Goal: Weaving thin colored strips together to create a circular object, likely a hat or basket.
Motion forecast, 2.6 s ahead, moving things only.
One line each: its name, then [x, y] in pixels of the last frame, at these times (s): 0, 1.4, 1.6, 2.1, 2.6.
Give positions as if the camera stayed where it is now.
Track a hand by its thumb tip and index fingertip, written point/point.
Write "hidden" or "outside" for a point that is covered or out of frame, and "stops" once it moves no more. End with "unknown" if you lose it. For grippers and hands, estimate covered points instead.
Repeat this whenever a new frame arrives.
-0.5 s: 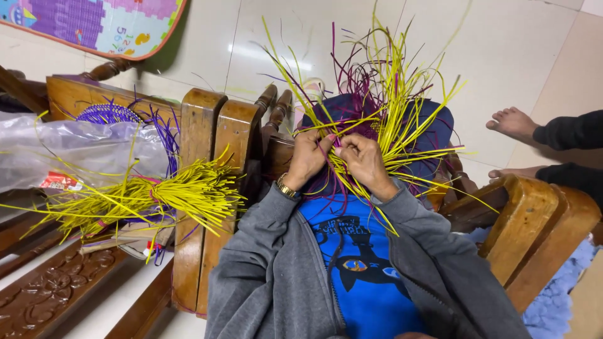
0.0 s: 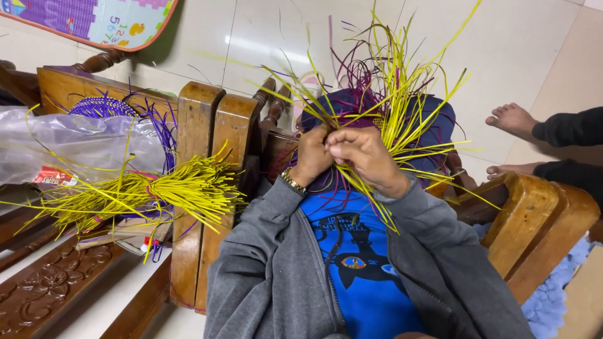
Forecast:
left hand: [331, 138]/[331, 139] [332, 124]/[327, 127] [332, 122]/[326, 126] [334, 120]/[336, 124] [337, 120]/[332, 130]
right hand: [335, 147]/[328, 144] [333, 139]/[324, 136] [335, 139]/[329, 136] [336, 147]/[341, 147] [478, 78]/[499, 74]

